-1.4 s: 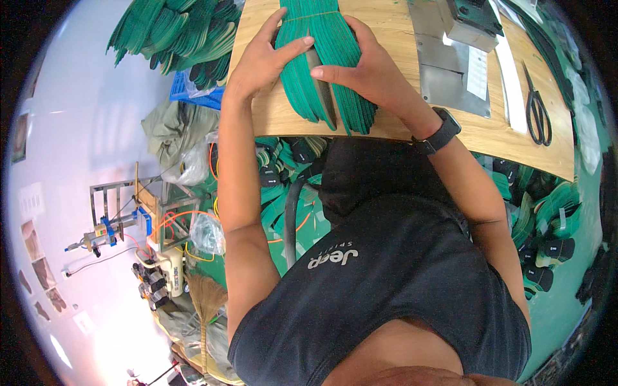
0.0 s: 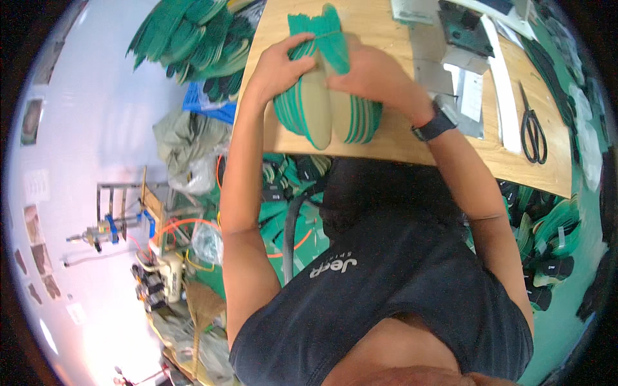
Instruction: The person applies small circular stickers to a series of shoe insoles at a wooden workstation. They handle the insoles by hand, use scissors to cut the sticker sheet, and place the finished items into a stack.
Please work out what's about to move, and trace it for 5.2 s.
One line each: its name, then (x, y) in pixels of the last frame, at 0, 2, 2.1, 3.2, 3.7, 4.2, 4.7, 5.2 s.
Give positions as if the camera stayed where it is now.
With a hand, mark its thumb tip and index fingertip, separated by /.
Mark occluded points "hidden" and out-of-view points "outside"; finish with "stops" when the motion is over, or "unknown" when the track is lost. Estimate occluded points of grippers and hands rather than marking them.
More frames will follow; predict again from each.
stack of black and green insoles: (350, 87) (380, 119) (375, 119) (373, 115) (376, 117) (393, 118) (400, 115) (395, 113)
left hand: (308, 61)/(312, 37) (324, 136)/(329, 89) (323, 137)/(325, 87) (323, 129)/(306, 93) (317, 129)/(302, 91) (325, 98)/(321, 84) (332, 145)/(320, 82) (324, 144)/(317, 89)
right hand: (335, 73)/(350, 49) (407, 135)/(408, 93) (403, 133)/(402, 93) (417, 135)/(435, 88) (429, 135)/(434, 92) (451, 121)/(458, 102) (454, 151)/(467, 107) (453, 149)/(465, 104)

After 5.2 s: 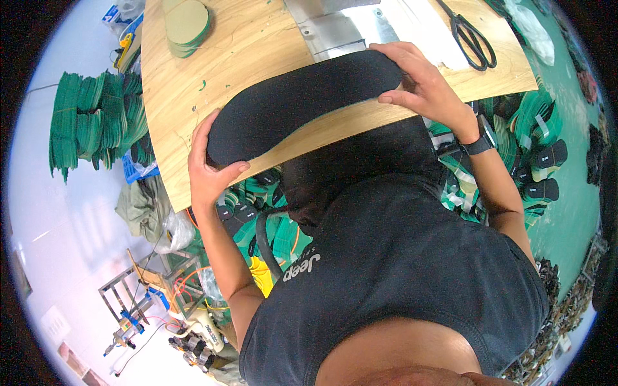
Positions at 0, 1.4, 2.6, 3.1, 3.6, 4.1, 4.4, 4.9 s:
stack of black and green insoles: (301, 96) (282, 45) stops
black scissors: (467, 36) (467, 36) (467, 36) (467, 36) (451, 27) (457, 37) (497, 59) (421, 129)
translucent printed sticker strip: (392, 33) (392, 33) (392, 33) (428, 62) (394, 88) (379, 98) (373, 97) (328, 100)
left hand: (249, 164)/(215, 113) (233, 91)/(196, 49) (320, 90)/(325, 76) (370, 99)/(360, 46) (407, 103)/(410, 112) (388, 92)/(402, 94) (378, 83)/(395, 86) (333, 88)/(340, 88)
right hand: (386, 100)/(377, 45) (362, 33)/(368, 3) outside (437, 36)/(434, 19) (476, 16)/(471, 14) (480, 44)/(484, 41) (509, 66)/(506, 39) (439, 183)/(412, 130)

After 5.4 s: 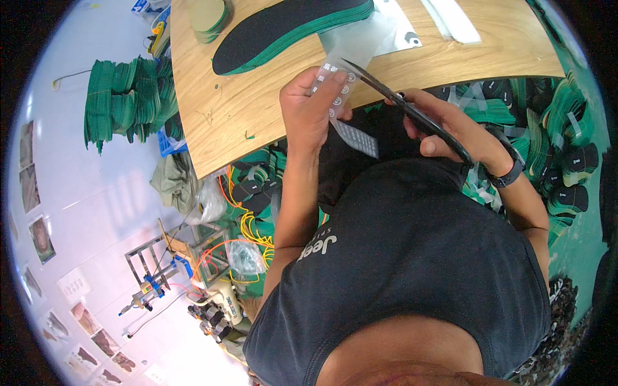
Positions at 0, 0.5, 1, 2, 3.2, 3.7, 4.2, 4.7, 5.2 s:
stack of black and green insoles: (288, 26) (288, 26) (288, 26) (288, 26) (295, 22) (294, 22) (294, 23) (295, 24) (302, 22)
black scissors: (413, 113) (411, 115) (457, 121) outside stops
translucent printed sticker strip: (334, 95) (339, 99) (333, 106) (371, 73) (381, 60) (382, 65) (410, 67) (383, 60) (383, 69)
left hand: (339, 75)/(343, 76) (348, 78)/(351, 82) (342, 88)/(344, 83) (326, 44)/(333, 29) (313, 28)/outside (315, 23)/outside (266, 16)/(261, 20) (268, 17)/(267, 18) (294, 21)/(282, 8)
right hand: (420, 153)/(392, 100) (414, 153)/(390, 97) (447, 143)/(447, 110) (372, 67)/(373, 73) (359, 7)/(353, 18) (361, 6)/(355, 18) (404, 6)/(393, 12) (365, 9)/(361, 22) (363, 8)/(359, 25)

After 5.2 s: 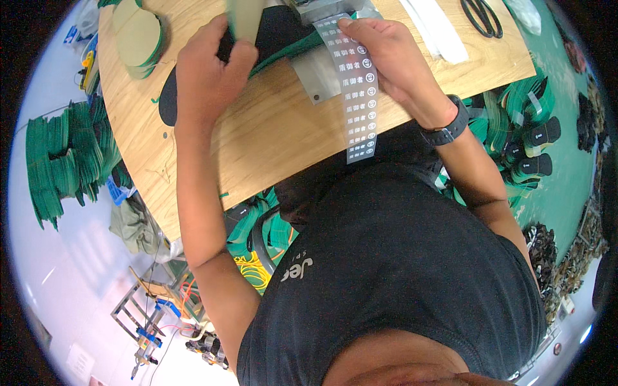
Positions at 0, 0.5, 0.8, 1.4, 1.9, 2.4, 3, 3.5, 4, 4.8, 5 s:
stack of black and green insoles: (263, 41) (253, 41) (252, 46) (257, 46) (253, 42) (243, 45) (251, 44) (251, 36) (240, 48) stops
translucent printed sticker strip: (357, 87) (391, 74) (357, 75) (361, 84) (394, 66) (354, 70) (356, 78) (372, 68) (352, 65) stops
left hand: (254, 41)/(236, 24) (244, 37)/(233, 31) (207, 29)/(207, 35) (254, 36)/(236, 23) (258, 42)/(242, 23) (207, 33)/(209, 37) (253, 41)/(234, 30) (266, 48)/(241, 21) (206, 32)/(209, 38) (213, 33)/(213, 42) (216, 34)/(214, 42)
right hand: (344, 21)/(338, 42) (403, 14)/(389, 20) (345, 25)/(341, 41) (344, 25)/(341, 46) (404, 16)/(389, 22) (342, 23)/(338, 40) (342, 28)/(341, 51) (373, 26)/(363, 38) (344, 31)/(342, 46) (345, 32)/(342, 47) (341, 34)/(341, 52)

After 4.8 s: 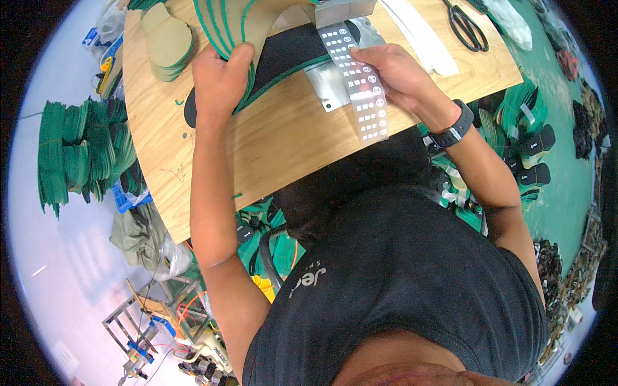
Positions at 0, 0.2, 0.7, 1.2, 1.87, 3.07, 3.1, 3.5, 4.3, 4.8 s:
stack of black and green insoles: (270, 60) (270, 61) (279, 54) (267, 60) (268, 62) (271, 59) (271, 61) (258, 63) (266, 63) (271, 54)
translucent printed sticker strip: (362, 83) (361, 84) (363, 88) (363, 73) (358, 80) (363, 78) (367, 79) (357, 77) (363, 84) (370, 72)
left hand: (245, 43)/(242, 53) (247, 45)/(244, 53) (289, 66)/(273, 34) (242, 46)/(238, 48) (244, 46)/(241, 53) (287, 66)/(268, 37) (283, 67)/(265, 42) (241, 48)/(236, 47) (272, 59)/(257, 38) (278, 69)/(260, 39)
right hand: (353, 53)/(351, 66) (350, 55)/(350, 70) (350, 54)/(349, 69) (363, 45)/(358, 55) (350, 53)/(349, 66) (362, 52)/(356, 61) (368, 50)/(361, 59) (353, 54)/(355, 73) (356, 56)/(358, 72) (375, 56)/(369, 64)

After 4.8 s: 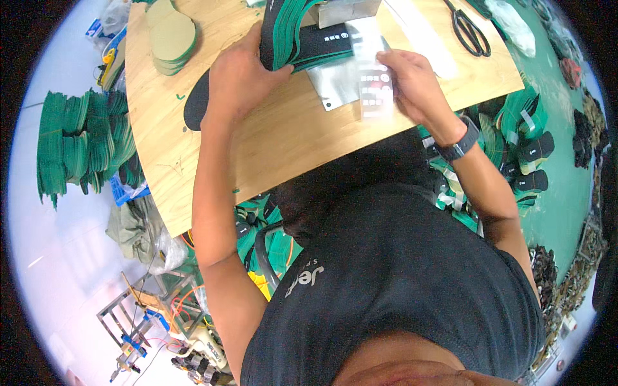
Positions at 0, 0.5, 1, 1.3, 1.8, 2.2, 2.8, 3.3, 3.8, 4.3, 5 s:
stack of black and green insoles: (275, 50) (264, 63) (263, 62) (265, 60) (278, 56) (276, 52) (258, 63) (260, 66) (263, 64) (263, 60) (278, 53)
translucent printed sticker strip: (373, 72) (357, 73) (354, 69) (355, 70) (355, 77) (382, 72) (354, 69) (354, 70) (355, 74) (350, 67) (358, 67)
left hand: (282, 66)/(266, 35) (240, 47)/(235, 45) (246, 47)/(241, 44) (252, 51)/(246, 48) (285, 68)/(261, 25) (281, 67)/(258, 28) (233, 50)/(225, 50) (236, 51)/(225, 48) (237, 56)/(227, 50) (240, 52)/(230, 46) (282, 72)/(256, 25)
right hand: (378, 57)/(372, 64) (354, 53)/(361, 73) (351, 49)/(356, 69) (352, 52)/(359, 72) (351, 54)/(356, 74) (390, 48)/(385, 63) (353, 53)/(365, 75) (353, 53)/(364, 76) (352, 52)/(364, 80) (357, 56)/(365, 78) (366, 54)/(369, 73)

